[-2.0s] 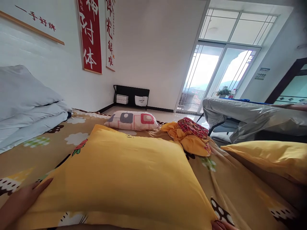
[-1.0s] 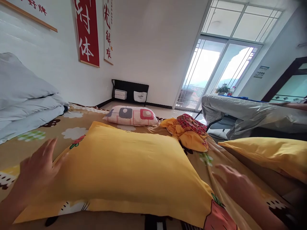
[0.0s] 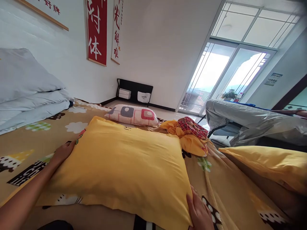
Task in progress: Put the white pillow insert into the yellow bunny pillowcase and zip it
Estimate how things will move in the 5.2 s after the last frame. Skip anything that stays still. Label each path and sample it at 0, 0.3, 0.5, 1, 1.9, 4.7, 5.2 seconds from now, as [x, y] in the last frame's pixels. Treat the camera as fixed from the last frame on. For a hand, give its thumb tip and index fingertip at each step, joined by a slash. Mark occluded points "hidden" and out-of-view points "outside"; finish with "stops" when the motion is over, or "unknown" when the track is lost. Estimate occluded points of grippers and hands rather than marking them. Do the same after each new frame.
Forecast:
yellow pillow with carrot print: [126, 169] [127, 169] [128, 168] [131, 156] [129, 161] [128, 160] [130, 164]
right hand: [187, 193]/[188, 184] [194, 187]/[190, 191] [195, 190]/[191, 194] [196, 180]/[192, 183] [201, 179]/[198, 183] [152, 135]/[152, 138] unknown

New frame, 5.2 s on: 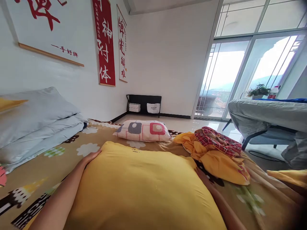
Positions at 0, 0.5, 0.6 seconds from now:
yellow pillow with carrot print: [141, 195] [155, 162] [148, 167]
left hand: [104, 148]/[103, 153] [74, 120]/[76, 132] [68, 119]/[65, 131]

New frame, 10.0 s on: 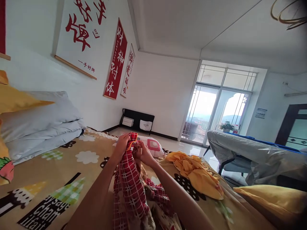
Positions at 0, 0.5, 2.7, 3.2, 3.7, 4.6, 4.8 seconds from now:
red plaid puppy-print pillowcase: [137, 188] [128, 189] [162, 209] [151, 164] [149, 154] [136, 191] [133, 201]
left hand: [132, 138]/[132, 140] [105, 129]/[102, 134] [107, 151]/[97, 150] [113, 123]/[113, 124] [99, 141]/[100, 139] [50, 205]/[68, 196] [36, 225]/[57, 214]
right hand: [134, 154]/[134, 143] [152, 173]/[152, 170] [226, 171]/[230, 173] [203, 134]/[203, 135] [207, 166]/[201, 164] outside outside

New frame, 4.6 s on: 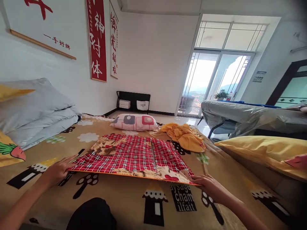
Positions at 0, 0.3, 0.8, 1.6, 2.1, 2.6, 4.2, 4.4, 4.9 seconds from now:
red plaid puppy-print pillowcase: [134, 155] [133, 162] [135, 165] [138, 173] stops
left hand: [65, 171]/[79, 164] [60, 183]/[74, 176] [57, 187]/[72, 174] [94, 156]/[99, 150] [98, 160]/[97, 152] [89, 158]/[93, 153] [80, 171]/[83, 159] [104, 162]/[104, 154] [94, 180]/[101, 170]
right hand: [193, 184]/[188, 183] [201, 196]/[190, 192] [200, 203]/[191, 198] [98, 156]/[100, 147] [143, 147]/[145, 144] [93, 160]/[99, 153] [164, 182]/[163, 173] [113, 163]/[113, 156] [113, 142]/[111, 140]

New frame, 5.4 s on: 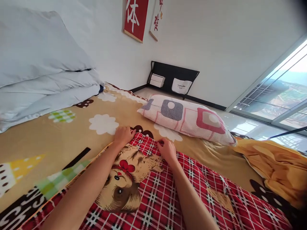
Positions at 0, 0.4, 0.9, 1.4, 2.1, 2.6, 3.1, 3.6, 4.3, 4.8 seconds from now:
red plaid puppy-print pillowcase: [166, 195] [163, 192] [165, 210] stops
left hand: [136, 129]/[129, 131] [130, 123]/[131, 120] [142, 139]/[141, 132] [144, 141]/[146, 131] [132, 153]/[134, 144] [125, 154]/[127, 144] [168, 227]/[169, 202] unknown
right hand: [157, 143]/[156, 142] [160, 142]/[160, 141] [146, 150]/[148, 140] [195, 173]/[199, 163] [194, 209]/[198, 188] unknown

